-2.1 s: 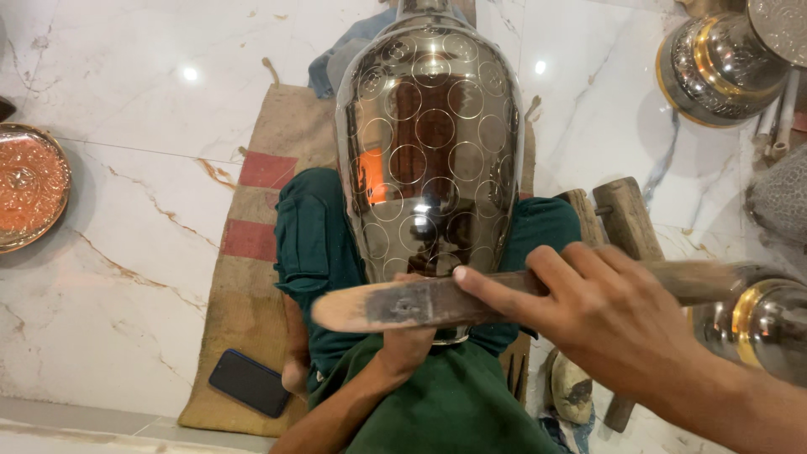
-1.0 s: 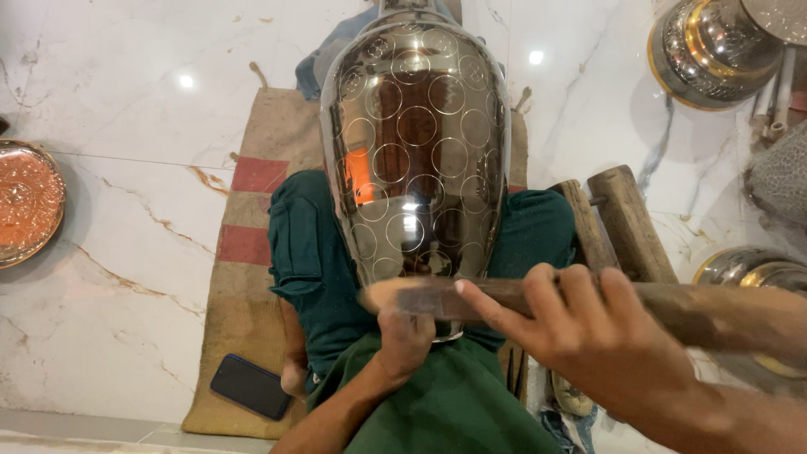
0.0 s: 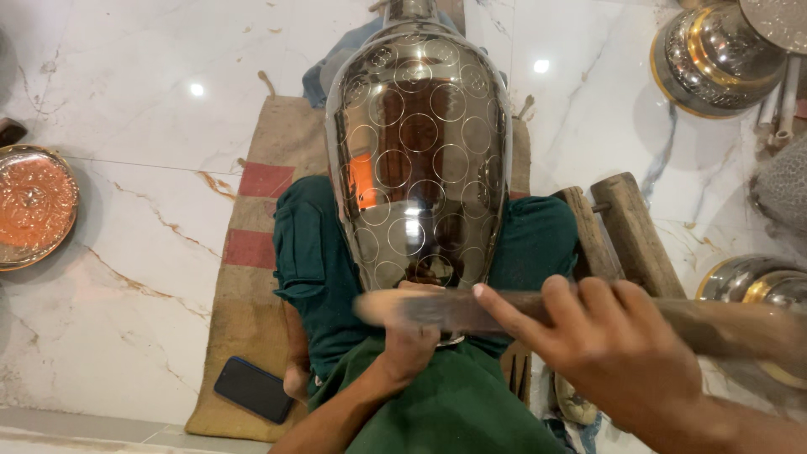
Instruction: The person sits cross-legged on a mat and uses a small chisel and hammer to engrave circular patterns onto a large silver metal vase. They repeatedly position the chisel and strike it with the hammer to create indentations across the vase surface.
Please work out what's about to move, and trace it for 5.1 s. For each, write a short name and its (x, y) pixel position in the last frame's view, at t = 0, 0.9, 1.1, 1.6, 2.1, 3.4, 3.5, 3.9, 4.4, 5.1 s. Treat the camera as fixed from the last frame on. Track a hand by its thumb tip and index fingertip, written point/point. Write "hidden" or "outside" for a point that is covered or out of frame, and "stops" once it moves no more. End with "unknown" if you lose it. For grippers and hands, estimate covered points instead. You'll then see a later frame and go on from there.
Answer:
flat wooden mallet stick: (586, 319) (626, 258) (624, 276) (574, 282) (587, 256) (503, 103) (467, 120) (587, 169) (575, 251) (633, 139)
small metal chisel: (367, 270) (277, 216) (296, 171) (331, 153) (391, 133) (407, 179) (418, 173) (464, 149) (492, 154) (464, 139)
left hand: (446, 319)/(445, 303) (288, 210)/(275, 205) (312, 168)/(298, 161) (345, 155)/(327, 137) (418, 148)/(404, 111) (429, 174)/(417, 167) (424, 177)/(413, 161) (464, 170)/(480, 145) (477, 177)/(512, 151) (463, 158)/(482, 127)
right hand: (554, 311)/(482, 282) (564, 277)/(611, 263) (563, 277)/(620, 262) (533, 290)/(558, 272) (555, 295)/(596, 263) (540, 110)/(462, 83) (542, 136)/(472, 70) (632, 199)/(628, 116) (580, 288)/(612, 230) (636, 203)/(639, 126)

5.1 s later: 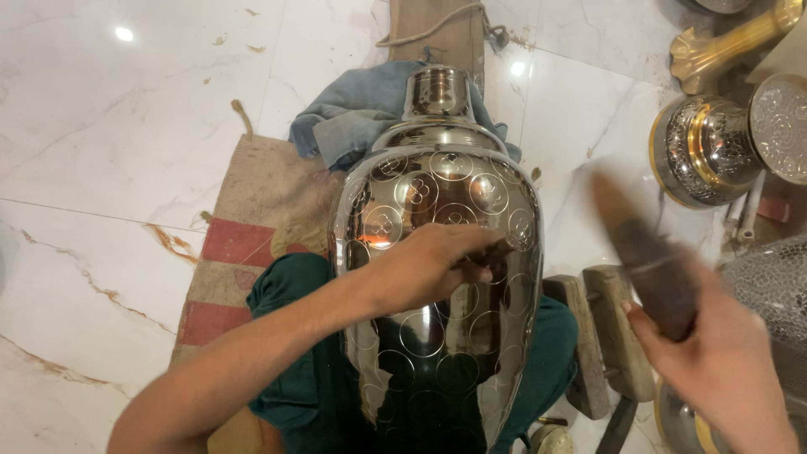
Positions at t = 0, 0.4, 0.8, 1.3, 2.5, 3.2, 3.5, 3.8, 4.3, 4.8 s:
flat wooden mallet stick: (649, 265) (564, 239) (551, 264) (504, 212) (675, 299) (609, 300) (680, 292) (602, 292) (521, 259) (550, 237)
small metal chisel: (488, 253) (432, 265) (422, 291) (409, 274) (504, 270) (497, 267) (502, 269) (489, 268) (420, 282) (423, 271)
left hand: (486, 275)/(510, 244) (454, 271)/(442, 251) (447, 282)/(431, 266) (437, 271)/(416, 261) (487, 292)/(513, 264) (486, 290)/(513, 257) (492, 293)/(518, 261) (486, 293)/(502, 263) (445, 283)/(429, 275) (447, 278)/(428, 251)
right hand: (643, 329)/(658, 255) (615, 272)/(556, 200) (601, 283)/(526, 216) (563, 254)/(512, 159) (607, 329)/(658, 296) (606, 339)/(632, 288) (613, 338)/(664, 282) (624, 328)/(652, 259) (585, 290)/(511, 206) (624, 268)/(551, 203)

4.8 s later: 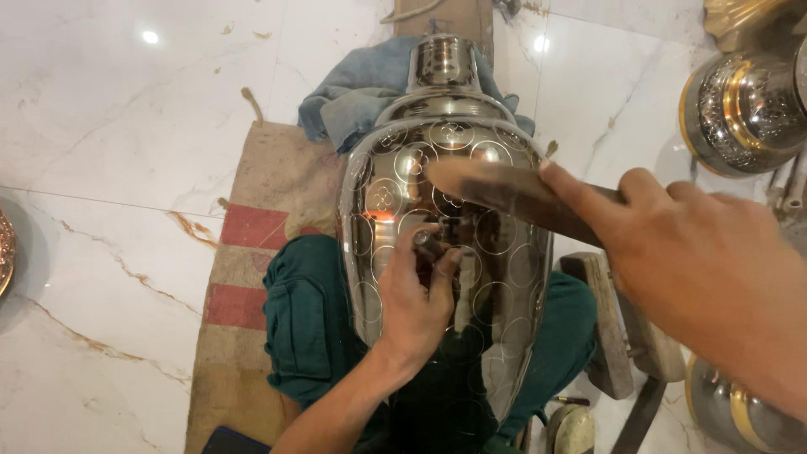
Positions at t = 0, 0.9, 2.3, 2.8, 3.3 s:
flat wooden mallet stick: (561, 208) (608, 231) (604, 304) (679, 289) (634, 189)
small metal chisel: (431, 248) (476, 234) (524, 250) (522, 249) (470, 227)
left hand: (456, 254)/(435, 227) (483, 258)/(484, 231) (508, 275)/(548, 247) (502, 274)/(537, 246) (479, 254)/(472, 217)
right hand: (641, 237)/(561, 172) (643, 270)/(631, 185) (600, 349)/(637, 290) (627, 317)/(703, 275) (671, 257)/(627, 176)

